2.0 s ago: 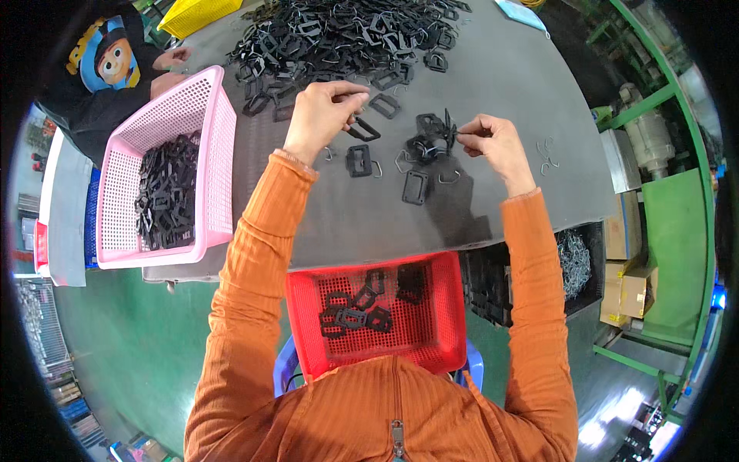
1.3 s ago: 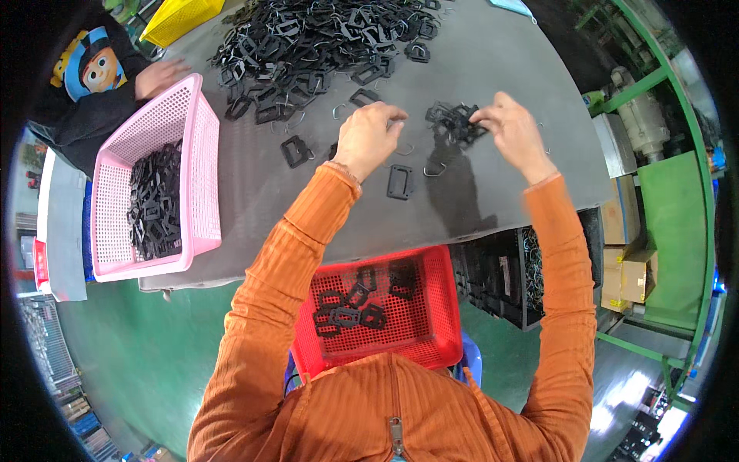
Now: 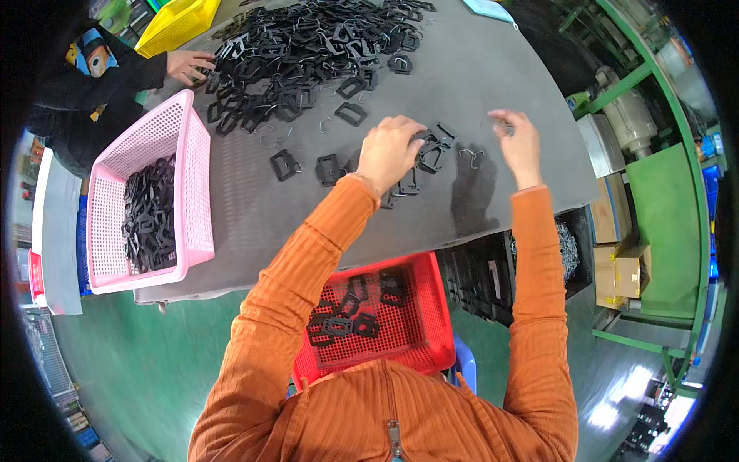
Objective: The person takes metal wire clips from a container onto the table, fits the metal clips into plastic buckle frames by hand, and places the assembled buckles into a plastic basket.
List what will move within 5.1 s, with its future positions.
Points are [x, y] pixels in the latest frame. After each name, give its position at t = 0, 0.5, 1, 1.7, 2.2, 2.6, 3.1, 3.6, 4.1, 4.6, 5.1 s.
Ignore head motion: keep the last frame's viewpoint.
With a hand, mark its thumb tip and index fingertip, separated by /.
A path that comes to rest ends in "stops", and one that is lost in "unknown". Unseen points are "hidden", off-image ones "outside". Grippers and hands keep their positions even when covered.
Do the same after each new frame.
tangled bunch of black buckles and clips: [427, 150] [415, 152] [406, 150] [402, 163] hidden hidden hidden hidden hidden hidden hidden
black plastic buckle frame: [284, 165] [284, 165] [284, 165] [291, 168] [270, 134] hidden hidden hidden hidden hidden hidden
black plastic buckle frame: [328, 170] [328, 170] [328, 170] [328, 170] [328, 170] [328, 170] [328, 170] [328, 170] [328, 170] [328, 170] [335, 184]
black plastic buckle frame: [351, 113] [350, 118] [349, 122] [317, 142] [317, 142] [317, 142] [317, 142] [274, 145] hidden hidden hidden
left hand: [419, 142]/[422, 128] [398, 89]/[389, 87] [336, 106]/[330, 117] [302, 161]/[287, 147] [267, 108]/[281, 115] [300, 86]/[294, 92] [323, 134]/[296, 123] [275, 133]/[267, 129] [311, 136]/[304, 124] [281, 102]/[277, 100] [349, 192]/[338, 165]
right hand: [494, 120]/[490, 107] [449, 156]/[448, 148] [424, 155]/[433, 154] [402, 124]/[394, 115] [392, 94]/[386, 90] [405, 124]/[404, 119] [345, 111]/[363, 95] [328, 104]/[343, 84] [364, 120]/[360, 110] [350, 78]/[349, 73] [388, 42]/[393, 39]

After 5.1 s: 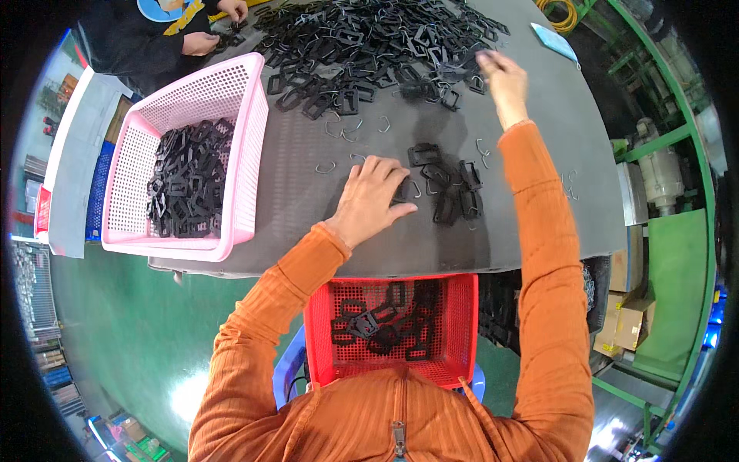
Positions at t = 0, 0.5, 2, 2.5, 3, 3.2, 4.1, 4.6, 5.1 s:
black plastic buckle frame: [402, 189] [390, 157] hidden hidden hidden hidden hidden hidden hidden
black plastic buckle frame: hidden hidden hidden hidden hidden hidden [471, 135] [489, 146] hidden
left hand: [408, 199]/[404, 169] [395, 139]/[394, 150] [397, 79]/[395, 77] [370, 118]/[369, 107] [442, 111]/[440, 107] [427, 103]/[432, 98] [402, 123]/[392, 114] [400, 118]/[403, 114] [391, 116]/[394, 110]
right hand: [472, 58]/[475, 55] [480, 87]/[479, 85] unknown

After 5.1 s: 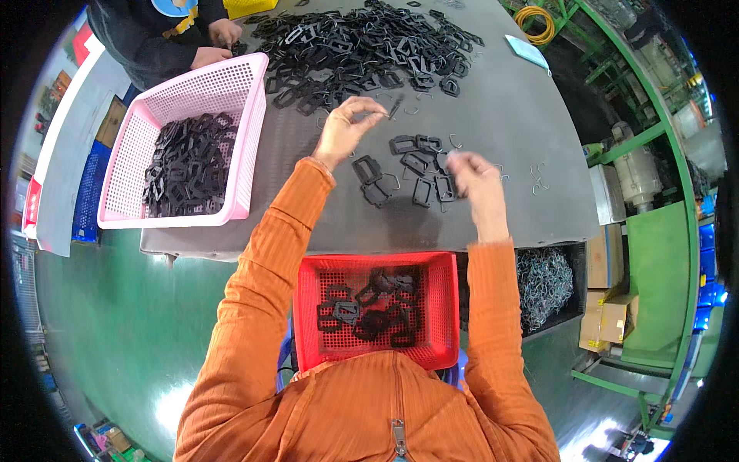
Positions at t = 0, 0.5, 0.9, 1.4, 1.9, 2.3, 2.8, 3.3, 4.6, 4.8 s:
left hand: [375, 113]/[377, 108] [384, 126]/[386, 123] [386, 135]/[390, 130] [375, 172]/[369, 146] [366, 181]/[368, 167] [357, 170]/[357, 149] [355, 154]/[361, 140] [333, 143]/[342, 128] [362, 191]/[359, 167] [351, 213]/[352, 191]
right hand: [446, 161]/[441, 168] [435, 148]/[441, 142] [435, 146]/[439, 140] [468, 139]/[471, 138] [451, 199]/[454, 196] [472, 169]/[478, 154] [391, 145]/[393, 134] [414, 218]/[413, 209] [445, 184]/[445, 182] [420, 177]/[415, 171]

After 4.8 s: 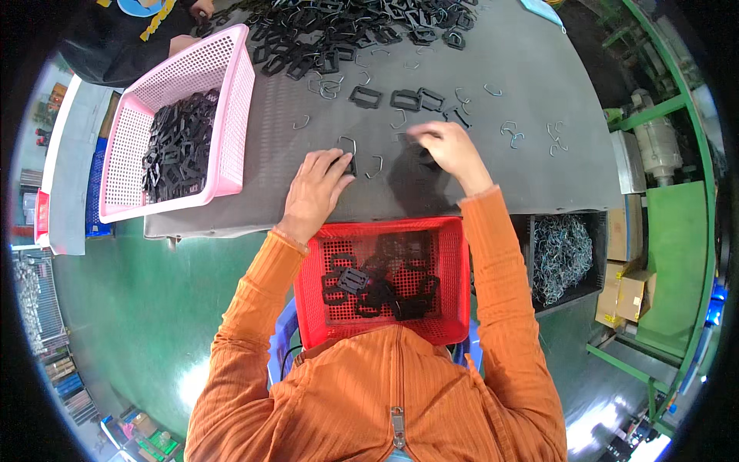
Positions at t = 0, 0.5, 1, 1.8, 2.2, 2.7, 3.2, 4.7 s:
small bunch of metal wire clips: [512, 134] [512, 134] [512, 134] [512, 134] [512, 134] [470, 121] hidden hidden
left hand: [352, 178]/[351, 154] [383, 167]/[395, 166] [397, 169]/[404, 155] [327, 131]/[299, 108] [384, 86]/[362, 60] [424, 75]/[414, 52] [406, 93]/[402, 81] [340, 201]/[347, 187]
right hand: [427, 136]/[422, 130] [444, 175]/[431, 152] [435, 146]/[442, 133] [379, 203]/[378, 162] [513, 165]/[529, 146] [445, 78]/[454, 57] [436, 117]/[431, 98] [577, 217]/[583, 209]

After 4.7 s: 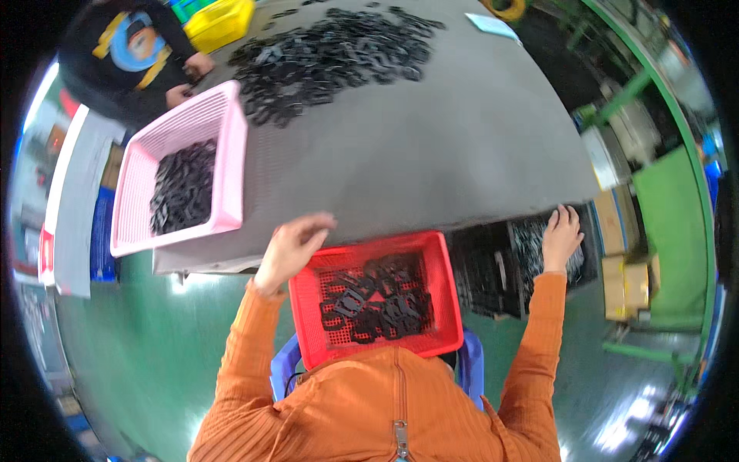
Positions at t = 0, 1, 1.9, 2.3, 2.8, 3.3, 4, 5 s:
handful of black buckles and clips: hidden [349, 104] [384, 157] stops
left hand: [321, 231]/[327, 218] [343, 108]/[332, 93] [321, 113]/[318, 111] [390, 127]/[389, 116] [359, 86]/[355, 84] [313, 92]/[311, 99] [299, 98]/[303, 103] [342, 107]/[335, 102]
right hand: [550, 209]/[556, 200] [361, 109]/[361, 92] [366, 82]/[371, 78] [442, 118]/[445, 114] [440, 164]/[444, 157] [449, 142]/[448, 141] [436, 134]/[437, 133] [447, 131]/[445, 133]

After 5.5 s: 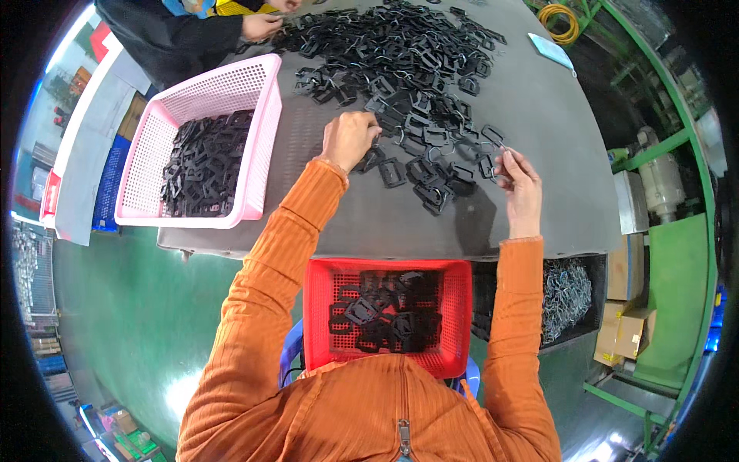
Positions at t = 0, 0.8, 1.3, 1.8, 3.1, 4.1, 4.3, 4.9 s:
left hand: [380, 129]/[374, 122] [371, 113]/[366, 109] [375, 95]/[380, 89] [384, 148]/[375, 146] [371, 104]/[373, 101] [432, 145]/[439, 137] [432, 144]/[438, 133] [340, 161]/[340, 147]
right hand: [508, 155]/[504, 149] [440, 125]/[445, 118] [404, 94]/[416, 97] [416, 147]/[428, 142] [475, 153]/[474, 148] [450, 146]/[450, 138] [458, 143]/[461, 137] [456, 179]/[463, 166]

